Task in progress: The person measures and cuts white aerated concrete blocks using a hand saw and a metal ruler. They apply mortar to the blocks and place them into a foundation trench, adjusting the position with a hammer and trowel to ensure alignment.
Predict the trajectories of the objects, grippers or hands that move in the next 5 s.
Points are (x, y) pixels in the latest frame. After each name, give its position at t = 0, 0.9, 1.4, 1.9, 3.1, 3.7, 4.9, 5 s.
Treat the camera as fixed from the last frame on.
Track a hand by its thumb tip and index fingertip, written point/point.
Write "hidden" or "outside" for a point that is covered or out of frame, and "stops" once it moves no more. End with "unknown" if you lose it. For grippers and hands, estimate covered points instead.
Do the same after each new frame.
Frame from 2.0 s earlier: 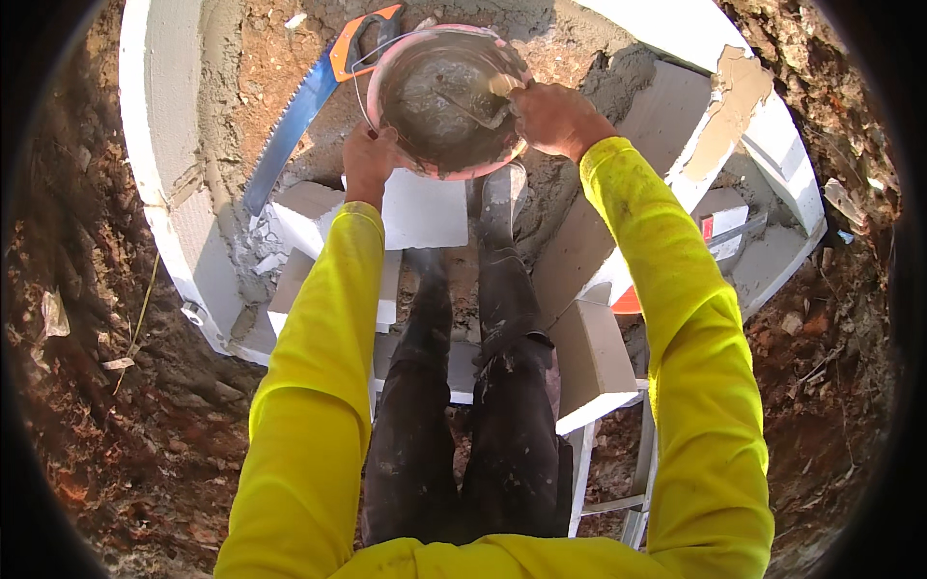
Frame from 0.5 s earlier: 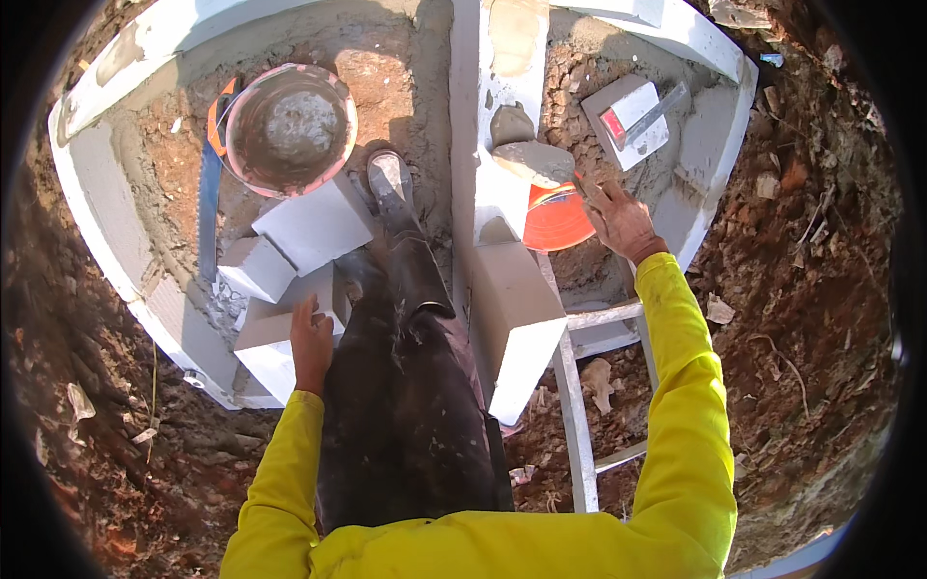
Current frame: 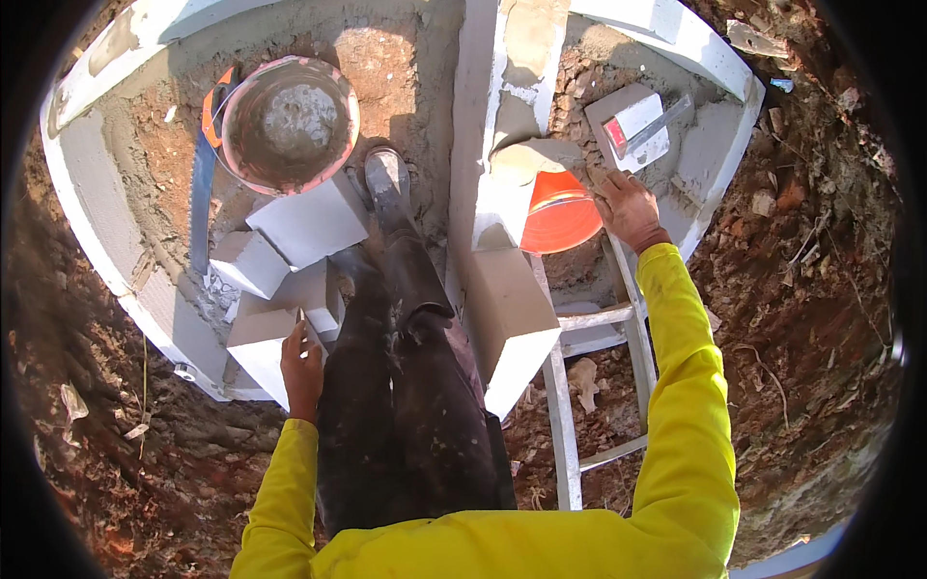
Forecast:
wooden-handled trowel: (552, 159) (551, 174) (549, 91) (568, 179) (545, 86) (571, 177) (325, 122) (325, 122)
large white concrete block: (267, 352) (267, 352) (267, 352) (267, 352) (267, 352) (267, 352) (301, 354) (309, 352)
left hand: (316, 347)/(303, 322) (314, 353)/(301, 328) (312, 349)/(299, 323) (301, 359)/(290, 334) (312, 371)/(299, 346) (305, 384)/(292, 362) (289, 391)/(286, 388) (276, 378)/(287, 370)
right hand: (598, 201)/(591, 175) (600, 190)/(593, 162) (591, 116)/(594, 108) (602, 218)/(599, 196) (585, 116)/(584, 101) (606, 214)/(611, 202) (313, 343)/(329, 312) (317, 350)/(335, 329)

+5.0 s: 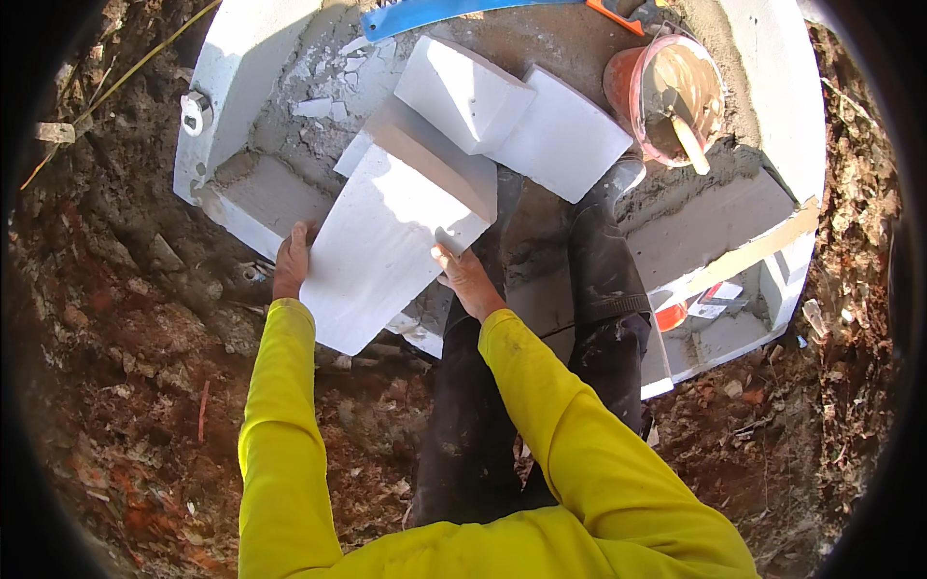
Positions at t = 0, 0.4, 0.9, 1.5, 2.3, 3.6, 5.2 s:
large white concrete block: (391, 236) (398, 241) (553, 409) (815, 412) (820, 317) (807, 320) (770, 256)
left hand: (302, 226)/(309, 225) (313, 225)/(333, 223) (262, 410)/(324, 259) (777, 306)/(742, 288) (383, 326)/(350, 286) (461, 277)/(425, 178) (860, 246)/(861, 218)
right hand: (435, 249)/(445, 240) (452, 235)/(445, 229) (554, 489)/(651, 322) (802, 441)/(807, 411) (805, 301)/(816, 327) (742, 322)/(769, 338) (700, 314)/(690, 289)

